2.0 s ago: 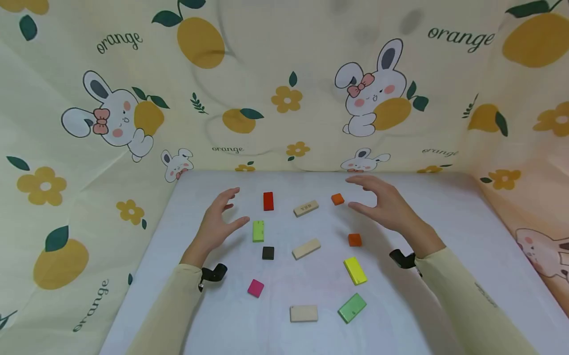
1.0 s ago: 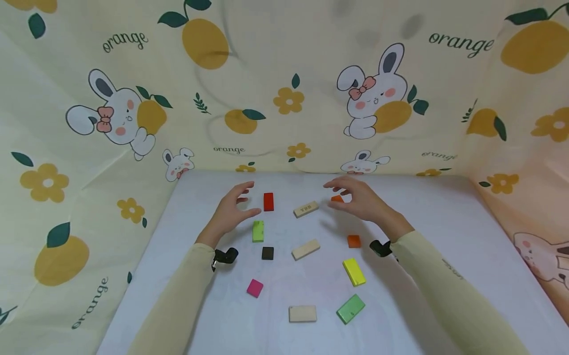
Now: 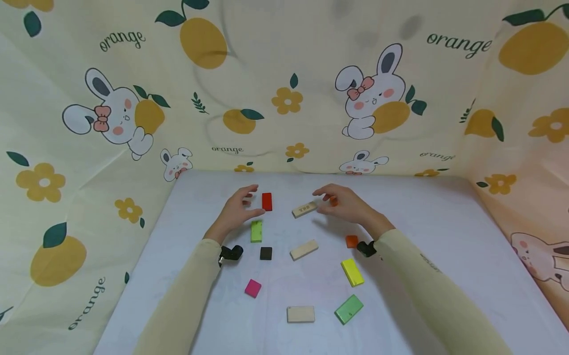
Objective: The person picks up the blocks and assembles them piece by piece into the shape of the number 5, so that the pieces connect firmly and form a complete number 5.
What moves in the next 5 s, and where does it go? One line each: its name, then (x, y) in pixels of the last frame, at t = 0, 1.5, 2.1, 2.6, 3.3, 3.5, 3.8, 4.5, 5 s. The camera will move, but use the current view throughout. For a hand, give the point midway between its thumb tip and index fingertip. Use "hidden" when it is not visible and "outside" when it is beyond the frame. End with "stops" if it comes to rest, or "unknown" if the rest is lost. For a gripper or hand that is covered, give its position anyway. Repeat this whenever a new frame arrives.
red rectangular block: (267, 201) (267, 201) (267, 201) (271, 201) (286, 201) stops
left hand: (267, 198) (275, 200) (275, 201) (280, 201) (295, 203) stops

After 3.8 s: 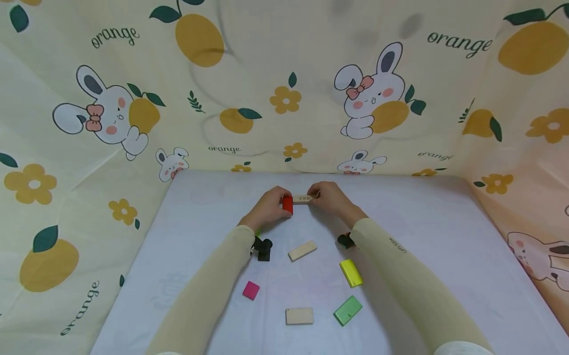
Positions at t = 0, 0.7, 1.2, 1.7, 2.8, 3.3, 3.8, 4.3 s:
left hand: (297, 205) (296, 204) (297, 204) (297, 199) (309, 208) stops
right hand: (315, 199) (314, 200) (314, 200) (315, 194) (339, 192) (337, 201) (337, 201) (331, 197)

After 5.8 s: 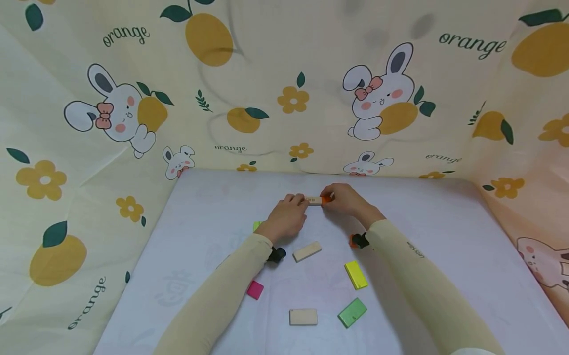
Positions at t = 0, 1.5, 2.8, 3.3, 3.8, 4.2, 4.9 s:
right hand: (327, 201) (333, 189) (308, 205) stops

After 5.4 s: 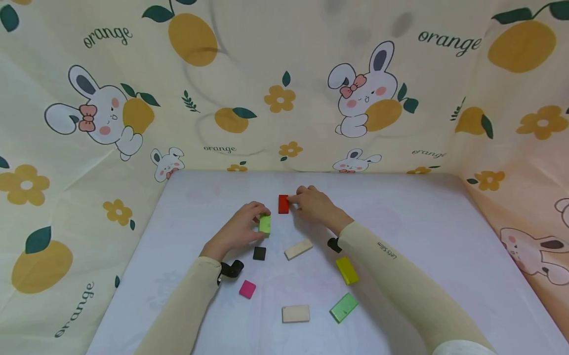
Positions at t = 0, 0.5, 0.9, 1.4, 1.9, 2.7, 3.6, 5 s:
lime green rectangular block: (265, 225) (276, 222) (282, 222) stops
left hand: (274, 224) (285, 222) (290, 221) (292, 221) (293, 222) (288, 224) stops
right hand: (297, 206) (298, 206) (297, 206) (298, 205) (298, 204) (299, 205) (304, 199) (302, 249)

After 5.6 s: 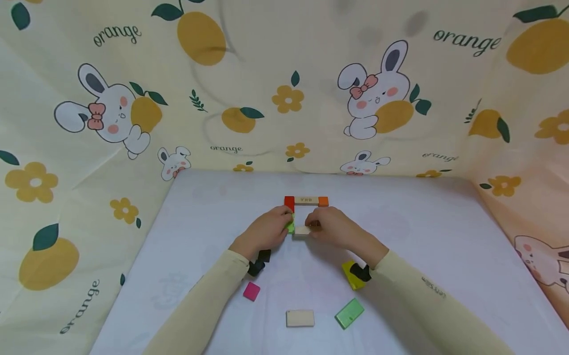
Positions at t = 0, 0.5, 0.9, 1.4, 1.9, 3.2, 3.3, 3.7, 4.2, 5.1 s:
small orange square block: (353, 240) (353, 240) (353, 240) (353, 240) (353, 240) (353, 240) (353, 240) (353, 240) (353, 238) (344, 221)
left hand: (296, 227) (296, 227) (296, 227) (296, 227) (298, 224) (312, 242) stops
right hand: (313, 231) (312, 228) (312, 228) (311, 229) (311, 228) (343, 212) (346, 215) (354, 228) (350, 238) (343, 224)

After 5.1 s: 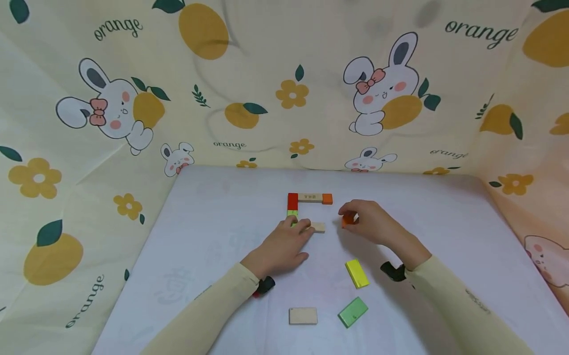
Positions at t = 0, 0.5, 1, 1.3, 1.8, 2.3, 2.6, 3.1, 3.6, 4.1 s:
small orange square block: (349, 219) (336, 219) (332, 224) (331, 225) (331, 226) stops
right hand: (347, 222) (336, 221) (330, 226) (329, 227) (328, 229) (327, 229) (327, 229) (331, 224) (357, 230) (359, 259)

